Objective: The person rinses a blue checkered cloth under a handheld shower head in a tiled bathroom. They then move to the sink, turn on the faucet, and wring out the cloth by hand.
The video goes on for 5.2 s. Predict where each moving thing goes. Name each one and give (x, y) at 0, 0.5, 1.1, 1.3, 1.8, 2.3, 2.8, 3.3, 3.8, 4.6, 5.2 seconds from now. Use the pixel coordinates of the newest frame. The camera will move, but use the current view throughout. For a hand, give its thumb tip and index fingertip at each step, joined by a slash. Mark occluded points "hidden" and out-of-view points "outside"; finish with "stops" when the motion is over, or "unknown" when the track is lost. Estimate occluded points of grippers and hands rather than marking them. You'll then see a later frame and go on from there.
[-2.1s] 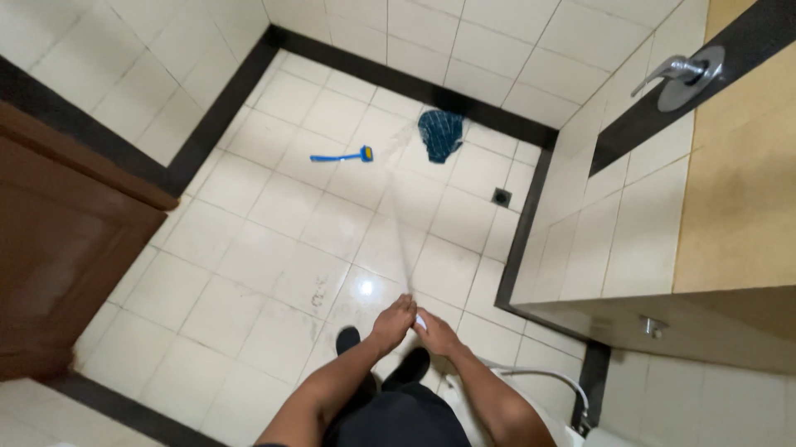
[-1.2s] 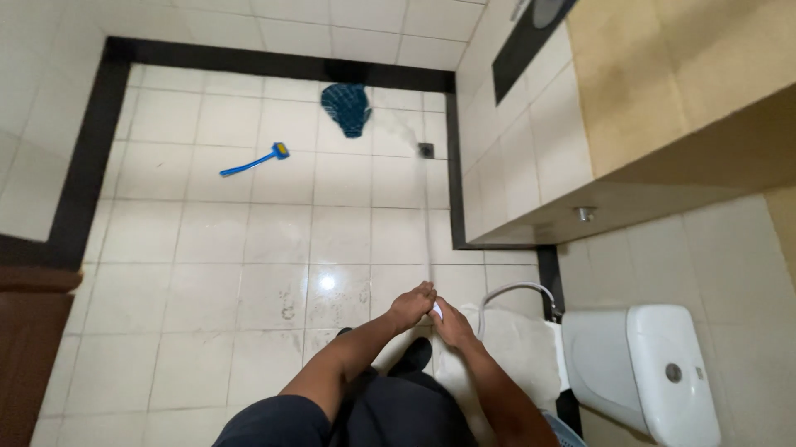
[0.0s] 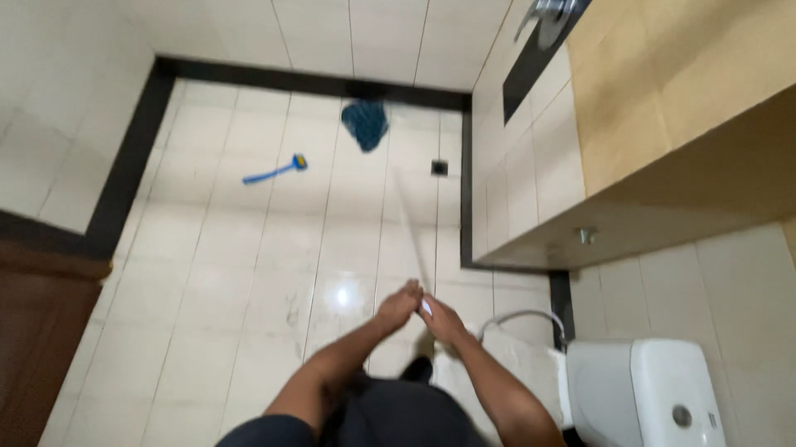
white handheld sprayer with hose: (425, 305) (469, 300) (417, 287) (406, 287) (435, 291) (435, 292) (405, 290) (410, 289) (409, 288) (409, 295) (440, 299)
left hand: (414, 300)/(420, 286) (458, 295)/(467, 280) (406, 287)/(412, 268) (393, 289)/(400, 270) (423, 289)/(431, 272) (423, 291)/(432, 274) (393, 292)/(399, 273) (395, 290)/(401, 271) (394, 288)/(401, 269) (395, 296)/(403, 277) (428, 295)/(435, 280)
right hand: (418, 305)/(419, 291) (461, 301)/(465, 288) (412, 291)/(415, 276) (399, 292)/(401, 277) (428, 295)/(430, 282) (428, 296)/(432, 282) (400, 296)/(401, 279) (403, 294)/(404, 277) (403, 293)/(404, 276) (402, 299)/(404, 285) (433, 300)/(437, 289)

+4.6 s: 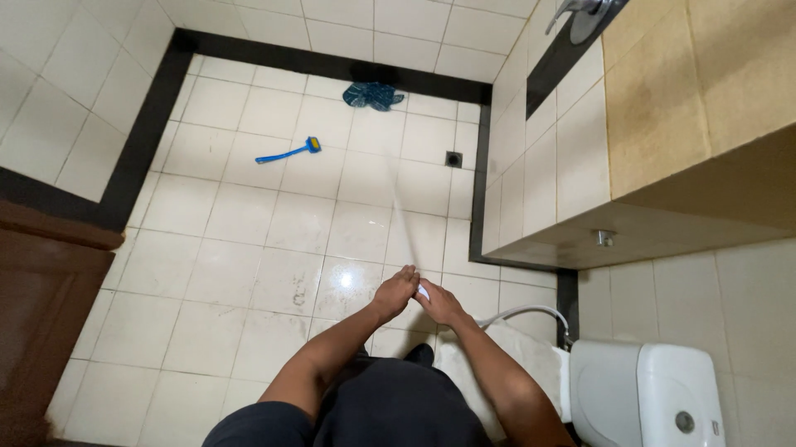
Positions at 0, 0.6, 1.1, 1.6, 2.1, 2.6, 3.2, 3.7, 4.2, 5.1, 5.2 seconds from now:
white handheld sprayer with hose: (422, 289) (452, 295) (437, 288) (428, 279) (425, 281) (422, 282) (425, 285) (429, 287) (465, 289) (575, 288) (589, 282)
left hand: (407, 289)/(416, 271) (440, 291)/(448, 276) (425, 287)/(433, 271) (413, 278)/(422, 258) (412, 279)/(418, 260) (408, 279)/(414, 261) (411, 283)/(417, 265) (414, 285)/(422, 266) (453, 284)/(468, 270) (576, 287)/(587, 274) (589, 281)/(602, 267)
right hand: (414, 293)/(416, 279) (445, 297)/(449, 286) (432, 293)/(435, 280) (422, 283)/(423, 267) (419, 283)/(420, 267) (415, 286)/(416, 268) (418, 290)/(418, 273) (423, 291)/(423, 273) (453, 292)/(461, 276) (559, 290)/(572, 281) (577, 282)/(590, 272)

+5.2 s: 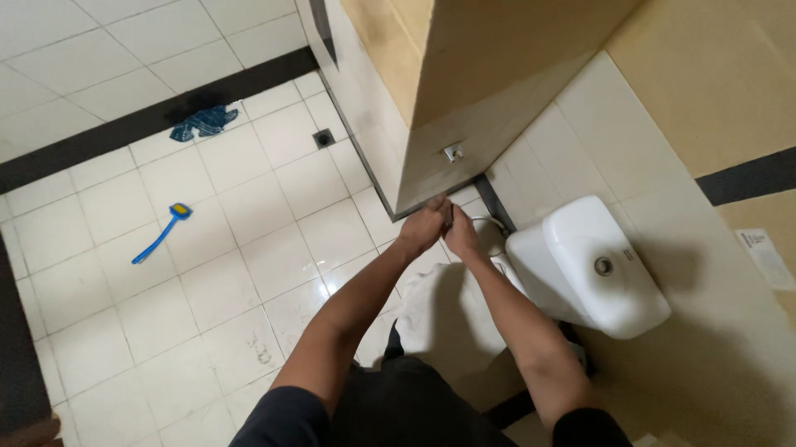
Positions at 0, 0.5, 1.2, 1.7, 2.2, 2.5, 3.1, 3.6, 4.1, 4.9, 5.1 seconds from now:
white handheld sprayer with hose: (448, 216) (481, 151) (484, 134) (483, 133) (482, 142) (479, 143) (466, 116) (458, 125) stops
left hand: (444, 218)/(448, 198) (470, 164)/(478, 142) (465, 154)/(481, 129) (469, 152)/(480, 129) (469, 154)/(483, 128) (468, 156)/(481, 134) (461, 156)/(467, 127) (400, 174)/(405, 141) (233, 189)/(217, 159) (189, 220)/(171, 191) (189, 211)/(172, 182)
right hand: (441, 220)/(448, 204) (474, 160)/(480, 143) (482, 147)/(487, 127) (479, 148)/(488, 130) (476, 145)/(479, 132) (478, 139)/(476, 129) (463, 140)/(479, 114) (407, 160)/(412, 134) (220, 183)/(219, 151) (182, 218)/(177, 184) (181, 207)/(177, 175)

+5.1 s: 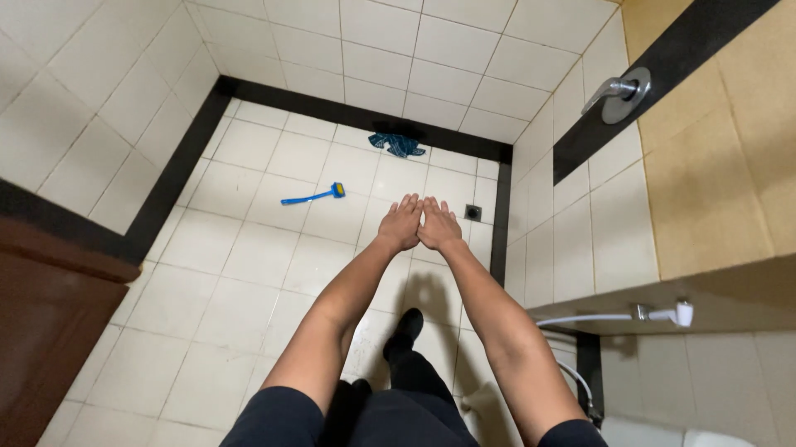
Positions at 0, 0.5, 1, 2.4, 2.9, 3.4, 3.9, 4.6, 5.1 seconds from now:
left hand: (416, 227)/(421, 199) (421, 184)/(422, 161) (411, 169)/(410, 147) (406, 101)/(403, 80) (408, 108)/(405, 92) (404, 126)/(404, 112) (403, 141)/(404, 127) (399, 144)/(404, 132) (394, 149)/(398, 146)
right hand: (415, 220)/(426, 196) (419, 180)/(426, 157) (410, 162)/(417, 144) (401, 99)/(412, 84) (406, 103)/(414, 92) (402, 125)/(409, 111) (399, 138)/(406, 123) (401, 145)/(403, 133) (401, 150)/(402, 137)

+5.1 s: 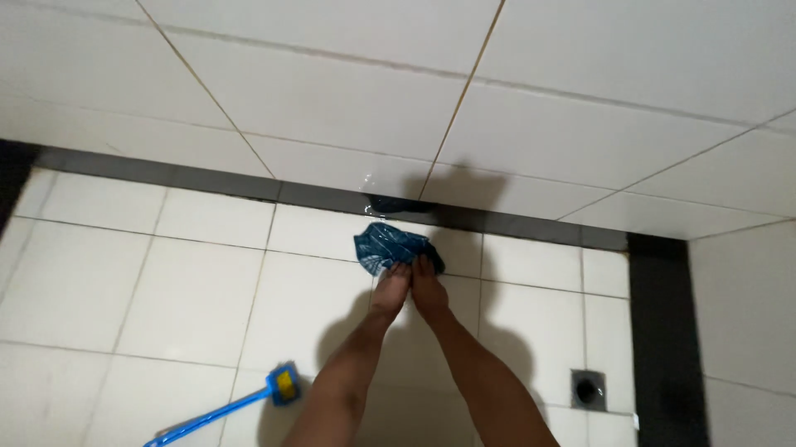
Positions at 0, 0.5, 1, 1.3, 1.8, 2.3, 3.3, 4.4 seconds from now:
left hand: (399, 282)/(405, 272) (505, 248)/(522, 203) unknown
right hand: (413, 282)/(412, 259) (511, 275)/(520, 199) unknown

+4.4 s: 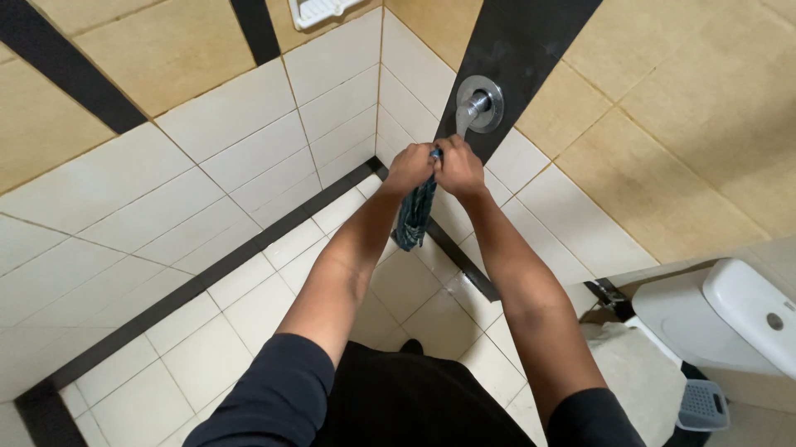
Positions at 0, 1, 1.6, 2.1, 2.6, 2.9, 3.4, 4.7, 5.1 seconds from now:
blue checkered cloth: (417, 207) (428, 199) (461, 197) (494, 198) (515, 219) (537, 277) (610, 420) outside outside
left hand: (433, 160)/(433, 155) (431, 183)/(431, 173) (449, 201)/(452, 193) (443, 192)/(442, 189) (471, 187)/(470, 188) (502, 232)/(503, 232) (618, 366)/(614, 365) outside outside
right hand: (436, 159)/(437, 144) (460, 156)/(460, 154) (512, 149)/(514, 147) (568, 165)/(568, 160) (591, 213)/(592, 211) (622, 306)/(626, 301) outside outside outside

